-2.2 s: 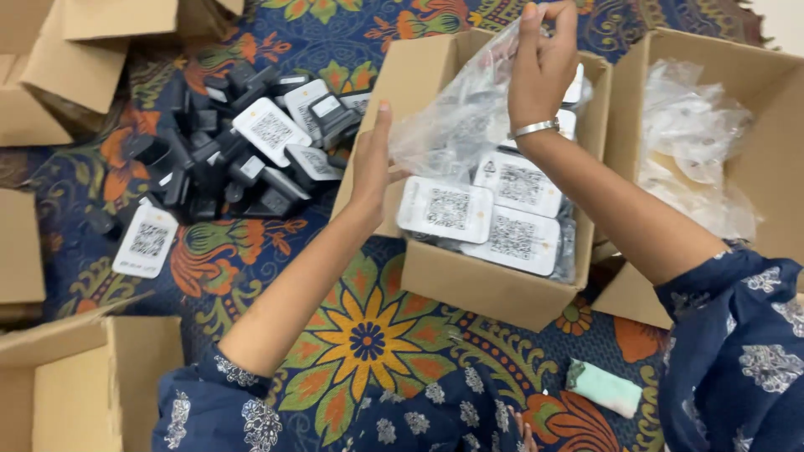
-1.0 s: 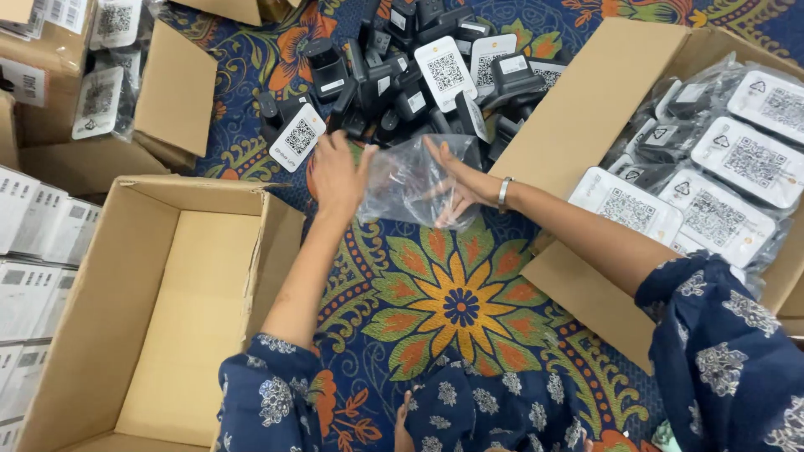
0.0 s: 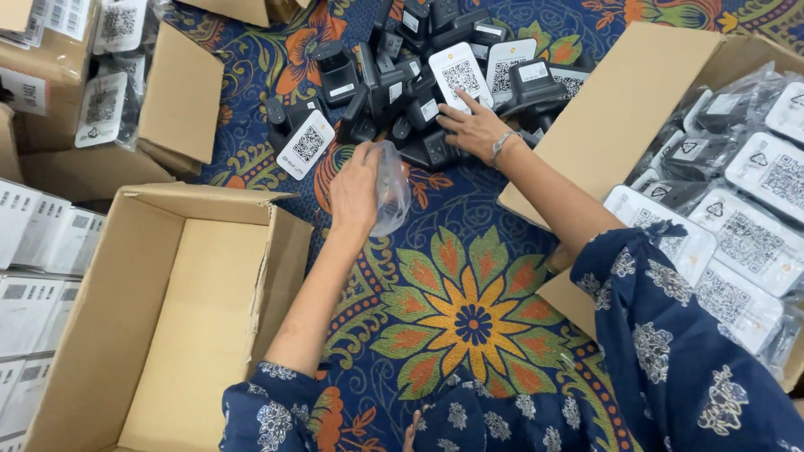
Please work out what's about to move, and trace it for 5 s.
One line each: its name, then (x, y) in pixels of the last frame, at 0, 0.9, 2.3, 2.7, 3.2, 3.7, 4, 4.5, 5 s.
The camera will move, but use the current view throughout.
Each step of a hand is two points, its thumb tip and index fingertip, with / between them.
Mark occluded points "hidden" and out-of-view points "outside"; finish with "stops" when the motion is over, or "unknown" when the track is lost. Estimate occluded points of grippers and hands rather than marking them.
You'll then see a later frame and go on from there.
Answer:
black device with white QR code face: (460, 77) (447, 113) (404, 249) (387, 256) (401, 247) (401, 244) (408, 243) (420, 224) (712, 122)
clear plastic bag: (388, 188) (383, 211) (409, 232) (389, 240) (403, 217) (401, 228) (408, 238) (420, 223) (711, 131)
left hand: (371, 172)/(378, 147) (375, 143)/(378, 124) (405, 204)/(400, 179) (376, 197)/(398, 181) (354, 186)/(340, 152) (391, 189)/(391, 180) (418, 228)/(412, 208) (426, 177)/(407, 163) (764, 58)/(737, 11)
right hand: (462, 139)/(452, 136) (499, 78)/(470, 100) (412, 208)/(399, 199) (449, 205)/(406, 209) (448, 193)/(456, 149) (405, 187)/(404, 185) (412, 213)/(412, 211) (425, 188)/(414, 160) (716, 119)/(700, 130)

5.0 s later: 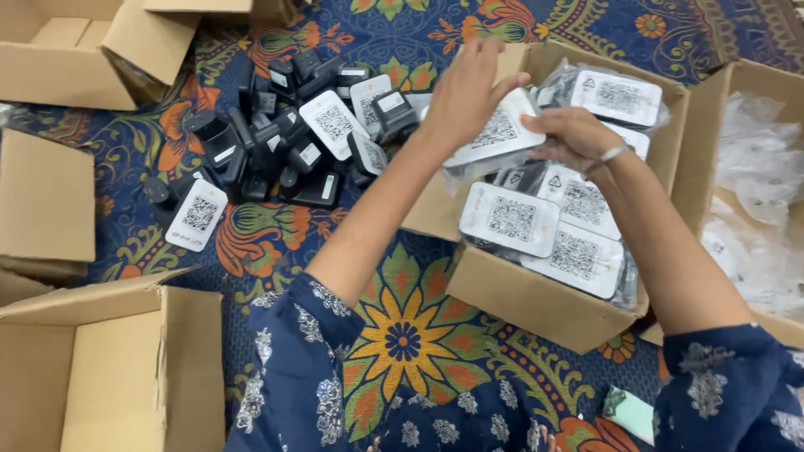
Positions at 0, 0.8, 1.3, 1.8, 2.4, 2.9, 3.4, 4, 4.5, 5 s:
black device with white QR code face: (494, 131) (536, 158) (511, 142) stops
clear plastic bag: (491, 138) (536, 158) (511, 142) stops
clear plastic bag: hidden hidden hidden (679, 211) (548, 105) (398, 158) (294, 132) (305, 162) (299, 182) (315, 201)
left hand: (527, 77)/(501, 47) (528, 177)/(546, 157) (604, 188)/(625, 171) (601, 184)/(620, 167) (568, 47)/(519, 60) (352, 96)/(339, 115) (219, 142)/(241, 155) (224, 163)/(231, 160) (229, 183)/(197, 183) (297, 202)/(286, 180)
right hand: (521, 124)/(517, 134) (544, 177)/(546, 185) (688, 208)/(705, 200) (653, 185)/(667, 185) (546, 65)/(565, 69) (355, 85)/(365, 100) (369, 95)/(361, 121) (337, 165)/(319, 117) (354, 203)/(326, 129) (334, 217)/(303, 171)

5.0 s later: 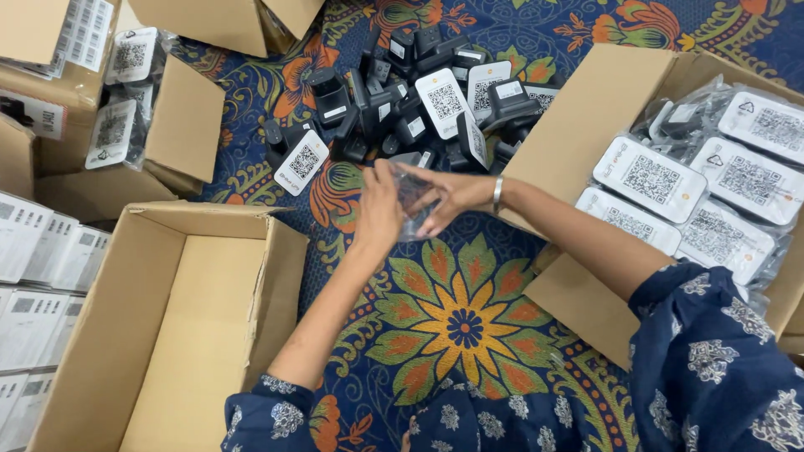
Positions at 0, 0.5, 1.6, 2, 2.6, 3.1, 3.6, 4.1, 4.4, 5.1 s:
black device with white QR code face: (442, 102) (442, 104) (438, 164) (401, 185) (383, 240) (389, 275) (395, 267) (400, 270) (399, 268) (401, 241)
clear plastic bag: (412, 198) (375, 180) (403, 225) (384, 196) (401, 242) (393, 256) (396, 238) (400, 255) (400, 259) (401, 243)
left hand: (393, 195)/(389, 171) (353, 190)/(364, 171) (364, 161)/(377, 134) (422, 198)/(436, 151) (416, 222)/(416, 176) (359, 226)/(374, 210) (352, 217)/(339, 169) (396, 215)/(392, 208) (406, 222)/(393, 204) (365, 192)/(361, 186)
right hand: (429, 219)/(406, 164) (461, 146)/(452, 144) (481, 129)/(463, 146) (442, 174)/(439, 178) (429, 230)/(410, 216) (444, 236)/(408, 245) (432, 211)/(440, 165) (409, 223)/(404, 212) (404, 233)/(403, 224) (401, 222)/(409, 208)

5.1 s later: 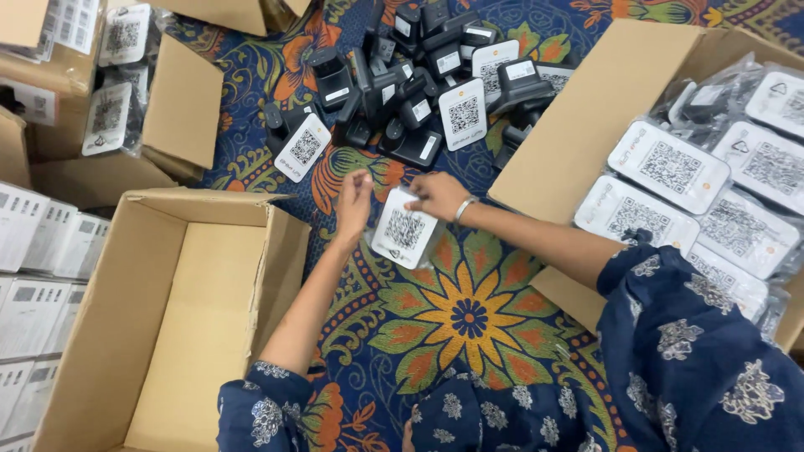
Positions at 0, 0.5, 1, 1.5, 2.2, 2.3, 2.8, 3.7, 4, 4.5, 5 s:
black device with white QR code face: (404, 229) (720, 9) (688, 102) (686, 97) (710, 95) stops
clear plastic bag: (404, 231) (712, 16) (688, 102) (686, 97) (710, 95) stops
clear plastic bag: hidden hidden hidden hidden hidden hidden outside (459, 114) (435, 115) (423, 119) (416, 133)
left hand: (368, 178)/(364, 172) (587, 97)/(591, 66) (667, 130)/(678, 106) (687, 149)/(678, 138) (789, 224)/(801, 210) (787, 215)/outside (742, 73)/(750, 57) (381, 96)/(388, 96) (341, 103)/(346, 104) (345, 126)/(349, 131) (333, 121)/(340, 128)
right hand: (405, 208)/(414, 194) (761, 26)/(742, 32) (703, 109)/(699, 118) (794, 112)/outside (781, 283)/(767, 260) (784, 277)/(775, 253) outside (529, 98)/(516, 106) (533, 59)/(506, 72) (453, 160)/(453, 86) (465, 150)/(451, 98)

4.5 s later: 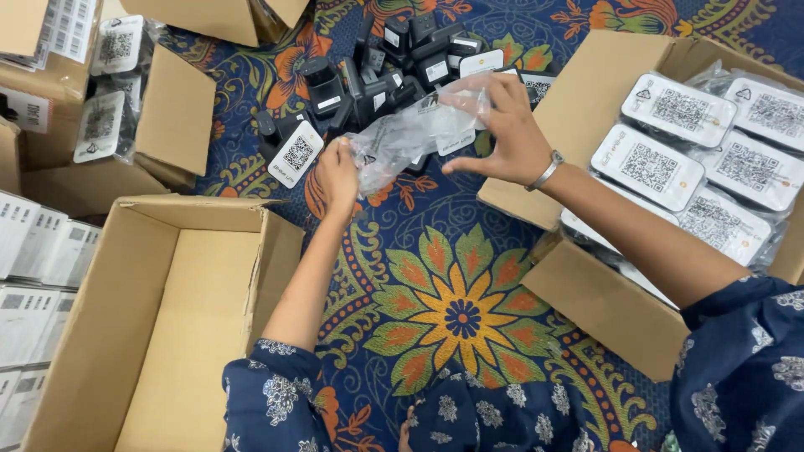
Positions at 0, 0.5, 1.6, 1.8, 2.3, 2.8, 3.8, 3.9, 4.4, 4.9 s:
black device with white QR code face: (482, 72) (482, 72) (482, 72) (482, 72) (444, 145) (446, 103) (475, 168) (477, 161) (416, 195) (401, 220)
clear plastic bag: (415, 132) (408, 145) (385, 177) (390, 173) (374, 192) (379, 180) (441, 210) (437, 190) (407, 196) (420, 213)
left hand: (339, 138)/(342, 143) (327, 133)/(334, 141) (386, 174)/(373, 141) (365, 172)/(361, 154) (357, 171)/(358, 153) (370, 145)/(363, 146) (431, 155)/(424, 157) (437, 158)/(429, 155) (464, 171)/(460, 158) (439, 186)/(440, 168)
right hand: (443, 171)/(443, 101) (455, 161)/(442, 113) (405, 211)/(379, 154) (412, 125)/(412, 121) (453, 142)/(441, 129) (484, 86)/(466, 107) (505, 151)/(490, 162) (513, 151)/(498, 159) (459, 188)/(451, 191) (423, 192)/(431, 208)

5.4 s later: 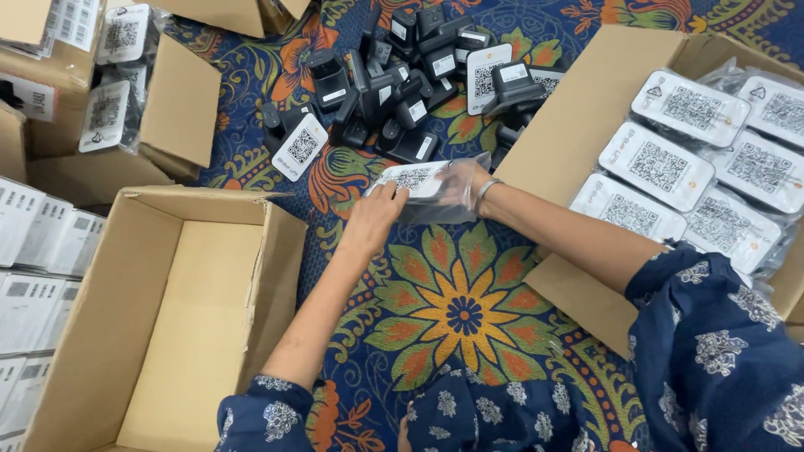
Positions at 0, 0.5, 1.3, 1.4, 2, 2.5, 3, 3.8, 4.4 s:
black device with white QR code face: (410, 182) (411, 213) (408, 227) (409, 227) (413, 230) (409, 232) (492, 91) (710, 68) (702, 64)
clear plastic bag: (427, 192) (428, 205) (410, 204) (411, 202) (413, 220) (410, 233) (489, 96) (710, 68) (702, 64)
left hand: (390, 210)/(401, 194) (418, 250)/(430, 240) (355, 162)/(358, 151) (368, 171)/(360, 150) (407, 181)/(399, 186) (410, 225)/(402, 201) (442, 142)/(431, 108) (683, 180)/(695, 134) (673, 177)/(678, 147)
right hand: (439, 175)/(434, 176) (424, 197)/(415, 175) (466, 179)/(466, 176) (453, 185)/(457, 161) (416, 188)/(415, 177) (400, 199)/(408, 187) (539, 85)/(529, 86) (730, 81)/(722, 93) outside

